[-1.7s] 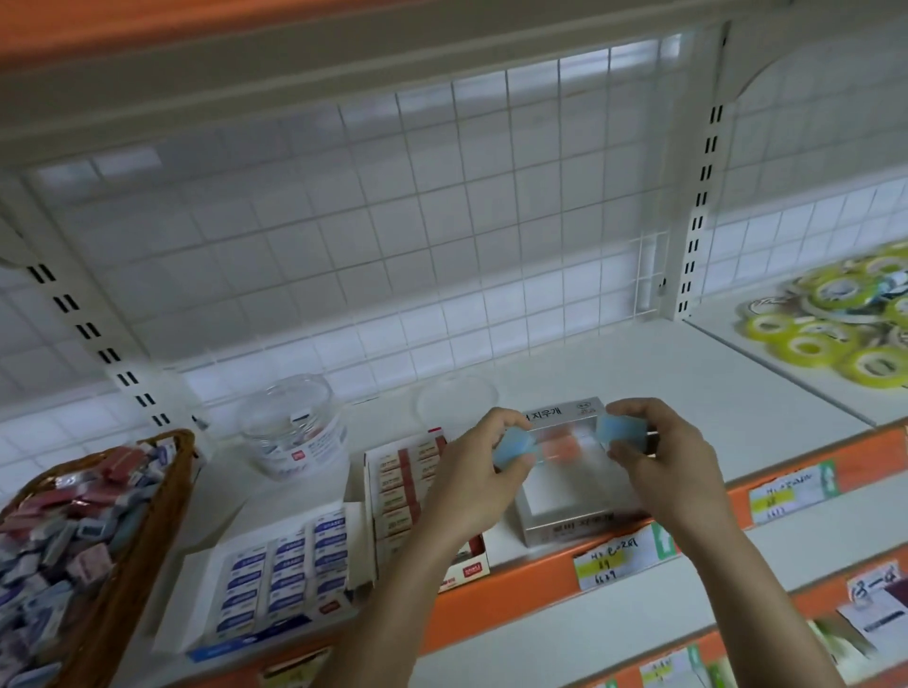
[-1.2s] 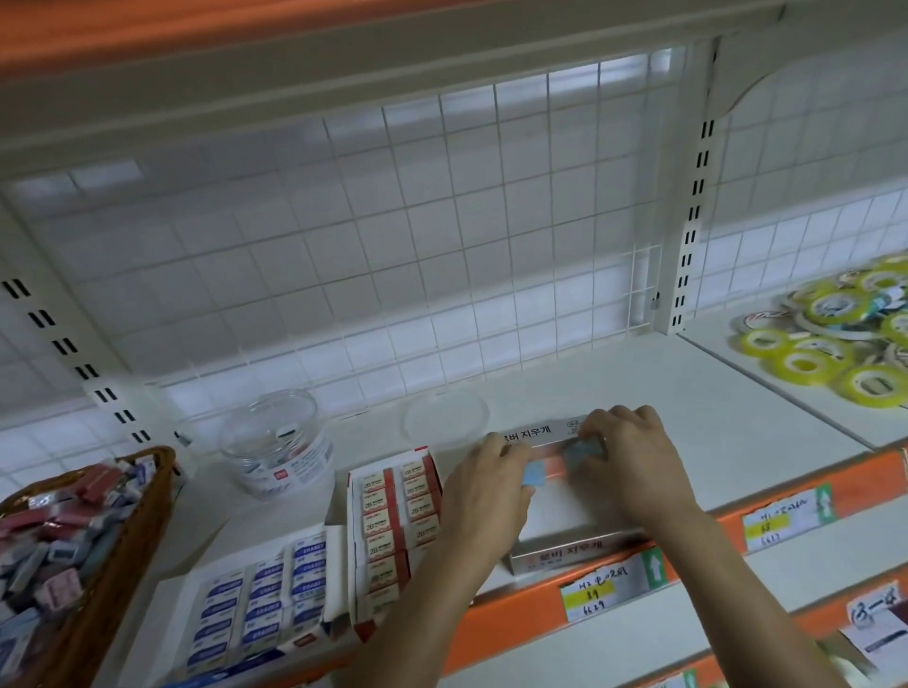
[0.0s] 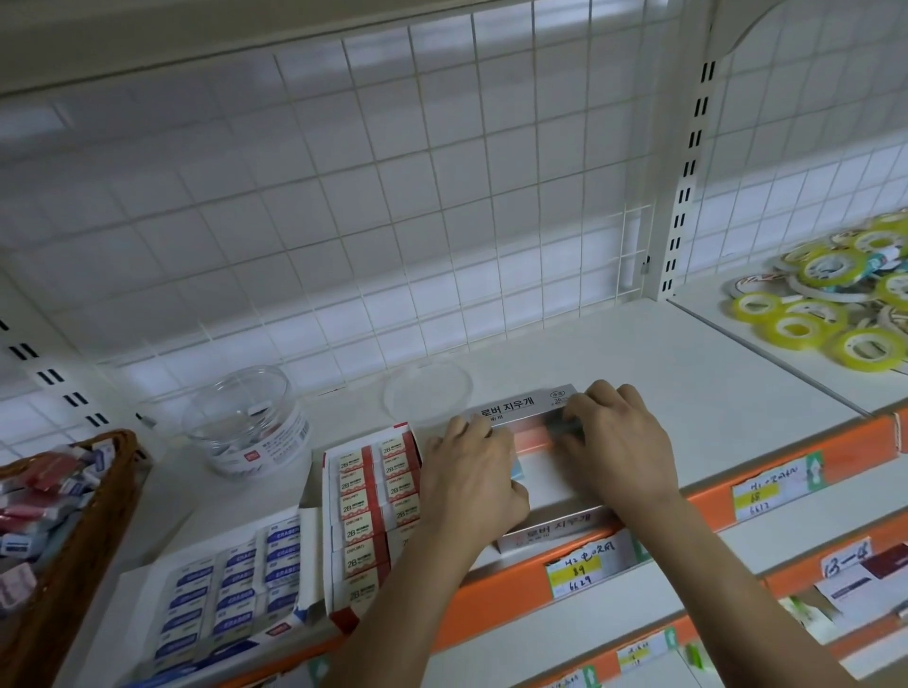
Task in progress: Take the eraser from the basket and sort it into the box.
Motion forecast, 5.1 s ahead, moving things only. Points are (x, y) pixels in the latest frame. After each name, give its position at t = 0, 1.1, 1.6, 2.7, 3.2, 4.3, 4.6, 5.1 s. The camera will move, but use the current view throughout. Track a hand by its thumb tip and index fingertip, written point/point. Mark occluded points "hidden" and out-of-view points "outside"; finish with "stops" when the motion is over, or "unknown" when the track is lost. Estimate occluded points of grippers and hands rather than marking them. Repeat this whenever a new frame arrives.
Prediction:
left hand: (516, 472)/(510, 446) (528, 464)/(515, 443) (527, 463)/(520, 439) (484, 458)/(499, 457) (458, 454)/(493, 437) (151, 501)/(164, 478) outside outside
right hand: (569, 431)/(576, 428) (553, 418)/(554, 415) (590, 459)/(581, 464) (522, 452)/(547, 429) (519, 449)/(543, 423) (158, 512)/(151, 474) outside outside

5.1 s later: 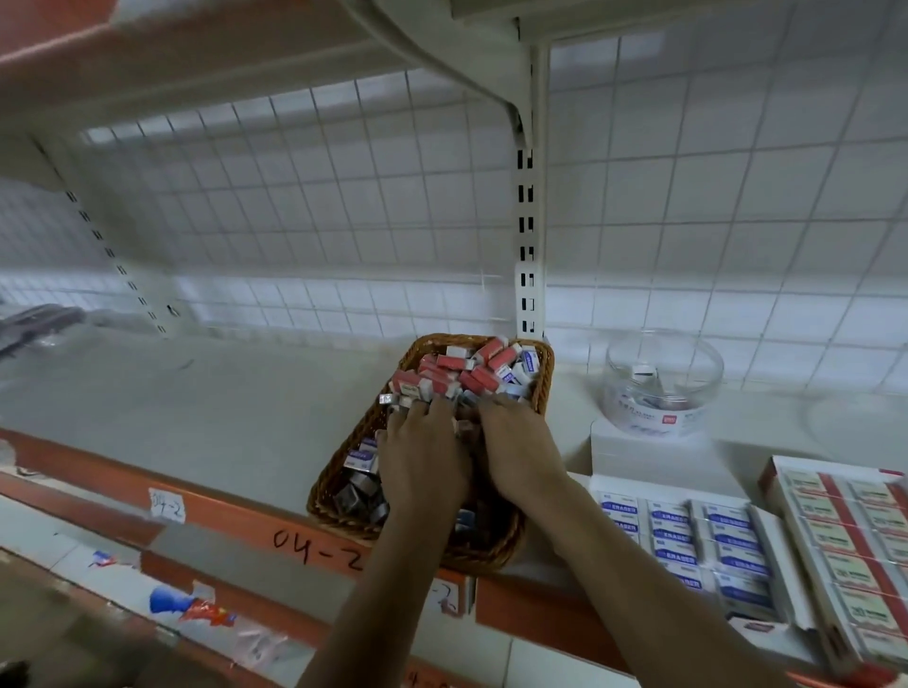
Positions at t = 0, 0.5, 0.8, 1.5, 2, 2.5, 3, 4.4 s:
blue and white eraser: hidden (498, 390) (588, 409) (669, 458) (734, 584) (753, 590) hidden hidden
small pink eraser: hidden (534, 392) (670, 363) hidden hidden hidden hidden hidden
left hand: (455, 425)/(449, 400) (512, 387)/(507, 373) (586, 401)/(603, 400) (668, 463)/(676, 444) (729, 593)/(728, 564) (749, 585)/(738, 565) (568, 428)/(567, 416) (474, 386)/(469, 356)
right hand: (480, 419)/(470, 402) (538, 400)/(526, 357) (659, 367)/(664, 343) (694, 467)/(667, 439) (755, 522)/(699, 484) (754, 519)/(702, 493) (606, 455)/(574, 430) (514, 383)/(519, 369)

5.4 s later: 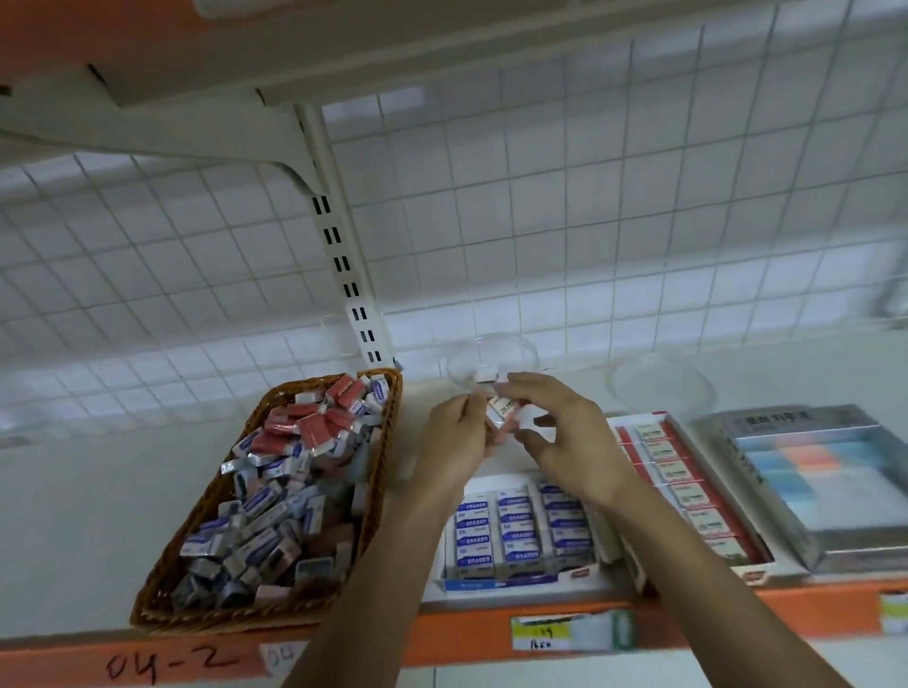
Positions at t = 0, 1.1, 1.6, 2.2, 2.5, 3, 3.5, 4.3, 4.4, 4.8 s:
red and white eraser: (501, 413) (603, 433) (609, 437) (616, 441) stops
red and white eraser: hidden hidden hidden hidden hidden (344, 412) (394, 419) (427, 438) (429, 441) (444, 443)
red and white eraser: hidden hidden hidden hidden hidden (308, 426) (369, 435) (372, 426) (371, 423) (373, 432)
left hand: (478, 387)/(504, 404) (601, 440)/(595, 445) (548, 412)/(560, 391) (333, 437)/(311, 396) (320, 452)/(294, 401) (314, 420)/(302, 393) (369, 445)/(352, 396) (369, 428)/(371, 414) (368, 426)/(369, 410) (369, 433)/(375, 415)
right hand: (523, 431)/(494, 380) (630, 436)/(615, 425) (592, 419)/(571, 388) (371, 430)/(352, 407) (363, 430)/(345, 397) (360, 404)/(345, 393) (415, 411)/(384, 402) (424, 447)/(409, 423) (425, 445)/(421, 413) (444, 445)/(430, 421)

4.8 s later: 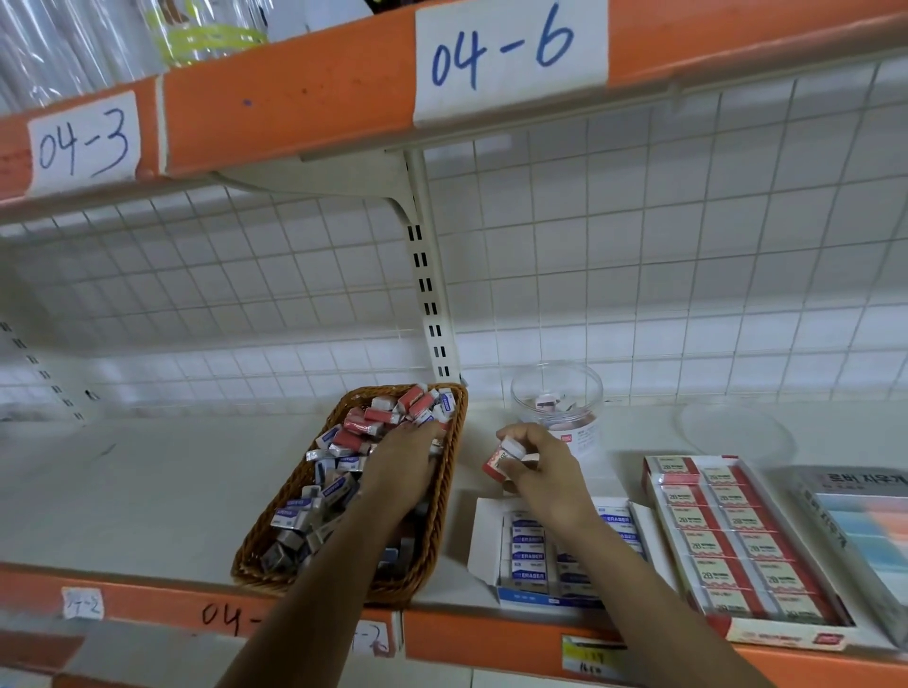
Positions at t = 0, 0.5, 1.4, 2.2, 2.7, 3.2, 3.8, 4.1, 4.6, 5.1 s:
red and white eraser: (505, 458) (532, 441) (727, 460) (717, 472) hidden hidden hidden hidden hidden hidden
red and white eraser: (437, 441) (460, 416) (690, 479) (690, 486) (686, 486) (682, 486) (682, 486) (682, 486) (682, 486) hidden
red and white eraser: hidden hidden hidden hidden hidden hidden hidden (413, 416) (499, 418) (638, 453)
red and white eraser: hidden hidden hidden hidden hidden hidden hidden (384, 418) (459, 417) (584, 445)
left hand: (434, 441)/(440, 426) (451, 427)/(462, 399) (690, 484)/(699, 461) (690, 485)/(688, 453) (583, 429)/(585, 401) (429, 428)/(418, 389) (380, 426)/(360, 399) (392, 416)/(388, 396) (467, 402)/(460, 392) (599, 454)/(597, 423)
right hand: (504, 461)/(494, 435) (515, 452)/(515, 414) (749, 468)/(715, 456) (729, 469)/(698, 453) (603, 444)/(581, 415) (442, 433)/(424, 403) (390, 449)/(394, 402) (427, 424)/(406, 396) (490, 447)/(490, 394) (611, 474)/(618, 419)

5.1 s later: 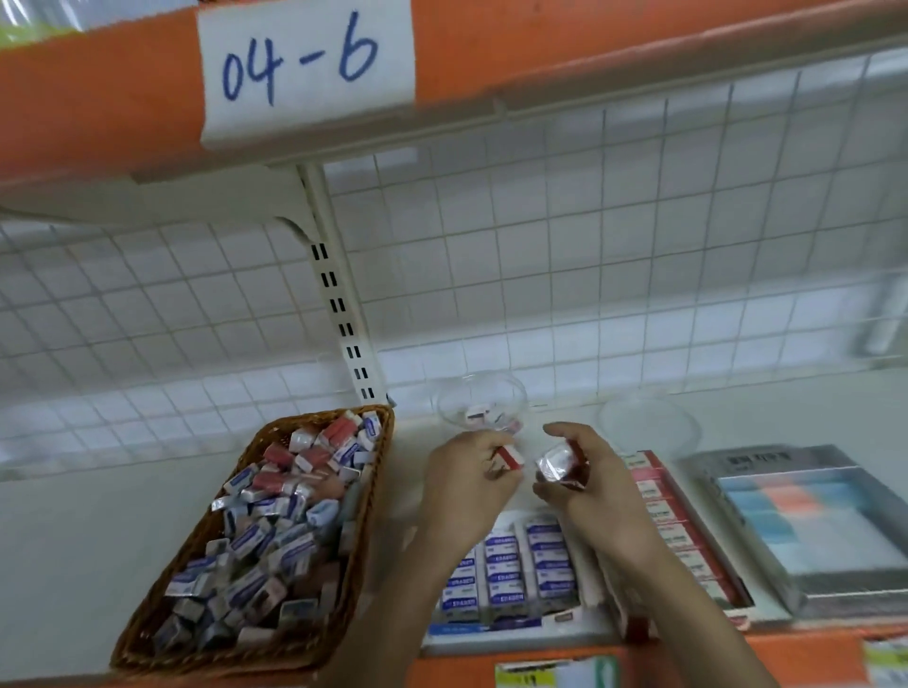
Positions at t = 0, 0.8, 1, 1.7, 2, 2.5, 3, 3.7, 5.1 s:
red and white eraser: (559, 461) (665, 485) (654, 481) hidden hidden hidden hidden hidden hidden
red and white eraser: (508, 458) (610, 491) (612, 496) (611, 507) hidden hidden hidden hidden hidden
blue and white eraser: hidden hidden hidden hidden hidden hidden hidden (363, 450) (534, 573)
left hand: (523, 466)/(519, 435) (634, 498)/(624, 458) (634, 507)/(628, 469) (608, 486)/(608, 474) (493, 453)/(493, 435) (320, 490)/(315, 455) (285, 495)/(289, 478) (368, 439)/(368, 426) (529, 583)/(527, 557)
right hand: (536, 485)/(538, 428) (678, 497)/(658, 453) (673, 492)/(650, 455) (636, 474)/(620, 453) (515, 471)/(502, 448) (346, 496)/(330, 472) (310, 506)/(297, 492) (426, 421)/(423, 410) (539, 492)/(510, 467)

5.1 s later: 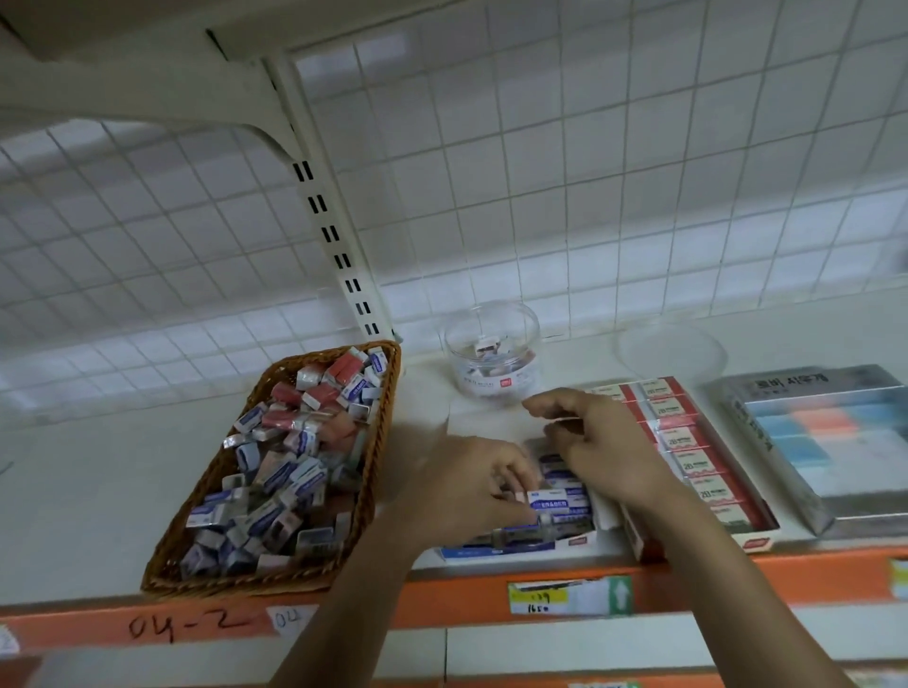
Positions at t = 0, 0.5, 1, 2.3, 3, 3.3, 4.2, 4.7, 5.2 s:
blue and white eraser: (546, 501) (567, 524) hidden hidden hidden hidden hidden hidden hidden
blue and white eraser: hidden hidden hidden hidden (346, 421) (366, 423) (486, 455) (510, 465) hidden
light blue eraser: hidden hidden hidden hidden (378, 419) (408, 420) (542, 411) (560, 402) (625, 396)
left hand: (541, 511)/(538, 486) (557, 520)/(561, 514) (523, 453)/(527, 460) (309, 419)/(309, 403) (357, 424)/(357, 407) (380, 420)/(383, 386) (503, 458)/(504, 438) (513, 458)/(506, 453) (590, 405)/(620, 387)
right hand: (551, 423)/(520, 399) (552, 433)/(518, 411) (535, 426)/(506, 406) (338, 460)/(350, 430) (381, 441)/(361, 391) (408, 442)/(391, 395) (535, 427)/(533, 387) (565, 403)/(552, 402) (641, 395)/(622, 381)

